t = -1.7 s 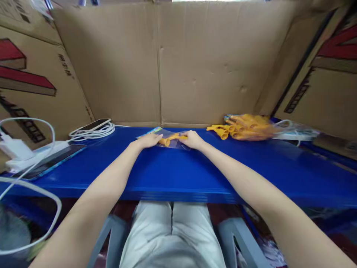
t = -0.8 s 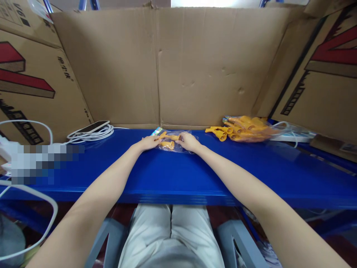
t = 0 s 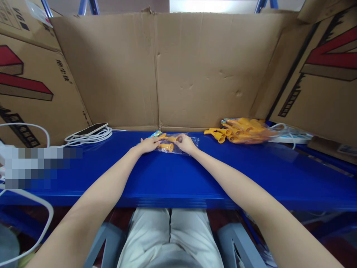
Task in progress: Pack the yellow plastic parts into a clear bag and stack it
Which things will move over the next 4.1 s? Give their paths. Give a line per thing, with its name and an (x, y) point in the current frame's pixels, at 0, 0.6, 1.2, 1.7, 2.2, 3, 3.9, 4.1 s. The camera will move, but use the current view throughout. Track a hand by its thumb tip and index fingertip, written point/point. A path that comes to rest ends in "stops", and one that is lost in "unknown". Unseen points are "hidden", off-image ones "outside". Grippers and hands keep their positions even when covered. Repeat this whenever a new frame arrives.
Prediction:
clear plastic bag with colorful header: (174, 143) (171, 143) (169, 141) (168, 142) (165, 142) stops
yellow plastic horn part: (170, 138) (160, 138) stops
yellow plastic horn part: (216, 136) hidden hidden (213, 134) (198, 136) (188, 141) (178, 143) (177, 141)
left hand: (160, 141)/(163, 138) (155, 140)/(156, 140) (152, 140)/(151, 142) (151, 140)/(150, 143) (148, 137)/(146, 140) (155, 139)/(157, 137) (157, 140)/(159, 139) (158, 139)/(157, 136)
right hand: (174, 142)/(175, 139) (211, 131)/(210, 128) (215, 137)/(215, 133) (210, 138)/(212, 135) (193, 140)/(196, 138) (195, 142)/(190, 141) (186, 144)/(181, 144) (184, 143)/(179, 141)

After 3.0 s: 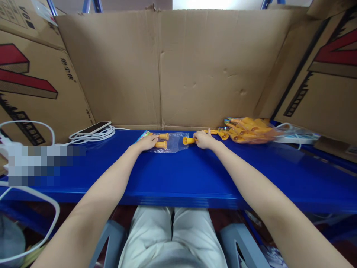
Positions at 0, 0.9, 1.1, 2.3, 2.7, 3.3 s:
yellow plastic horn part: (191, 141) (181, 142) (180, 140) (190, 140) (183, 138) (181, 138)
left hand: (158, 138)/(159, 137) (159, 139)/(161, 138) (161, 138)/(160, 135) (187, 139)/(188, 142) (177, 120)/(178, 122) (163, 133)/(162, 138)
right hand: (198, 141)/(193, 141) (189, 143)/(183, 143) (187, 142)/(182, 140) (199, 140)/(194, 140) (189, 141)/(186, 140) (190, 141)/(185, 140)

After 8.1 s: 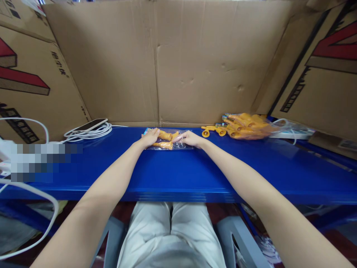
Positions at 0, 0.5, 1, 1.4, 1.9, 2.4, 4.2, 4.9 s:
yellow plastic horn part: (206, 132) (206, 132) (206, 132) (203, 133) (199, 134) (194, 135) (175, 140) (169, 140)
right hand: (179, 142)/(171, 142) (177, 144)/(170, 144) (178, 144)/(166, 137) (193, 129)/(186, 127) (201, 129)/(196, 131) (199, 136)/(194, 135) (179, 138)/(176, 136) (175, 141)/(171, 142)

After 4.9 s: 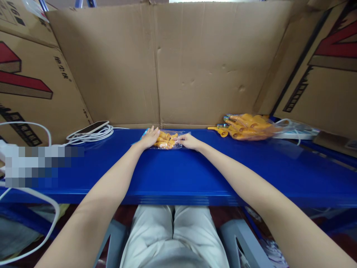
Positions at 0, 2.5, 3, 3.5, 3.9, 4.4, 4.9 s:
yellow plastic horn part: (219, 131) (180, 137) (177, 141) hidden hidden hidden hidden
right hand: (176, 142)/(172, 143) (183, 141)/(178, 137) (179, 138)/(175, 134) (181, 138)/(180, 137) (179, 141)/(180, 137) (177, 140)/(178, 138) (179, 140)/(177, 138)

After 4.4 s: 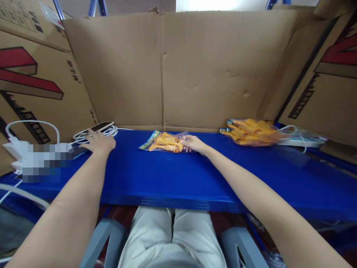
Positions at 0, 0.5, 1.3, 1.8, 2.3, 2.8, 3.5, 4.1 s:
clear plastic bag with colorful header: (165, 142) (165, 143) (170, 143) (171, 148) (178, 152) (178, 154) (177, 155) (175, 156)
left hand: (111, 132)/(97, 131) (117, 131)/(108, 125) (174, 136)/(167, 138) (165, 135)/(162, 137) (164, 137)/(165, 142) (163, 140)/(163, 140) (161, 141)/(163, 138) (161, 139)/(163, 142)
right hand: (180, 143)/(180, 141) (182, 143)/(180, 141) (184, 142)/(187, 145) (191, 137)/(197, 135) (190, 137)/(189, 138) (187, 138)/(187, 138) (190, 140)/(189, 138) (184, 138)/(192, 142)

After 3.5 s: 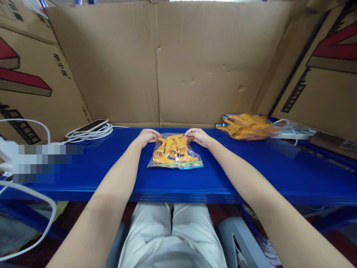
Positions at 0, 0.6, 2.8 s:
clear plastic bag with colorful header: (175, 151) (172, 152) (247, 113)
left hand: (158, 138)/(160, 135) (157, 136)/(160, 139) (153, 131)/(156, 127)
right hand: (187, 136)/(186, 134) (180, 134)/(188, 138) (242, 112)/(269, 107)

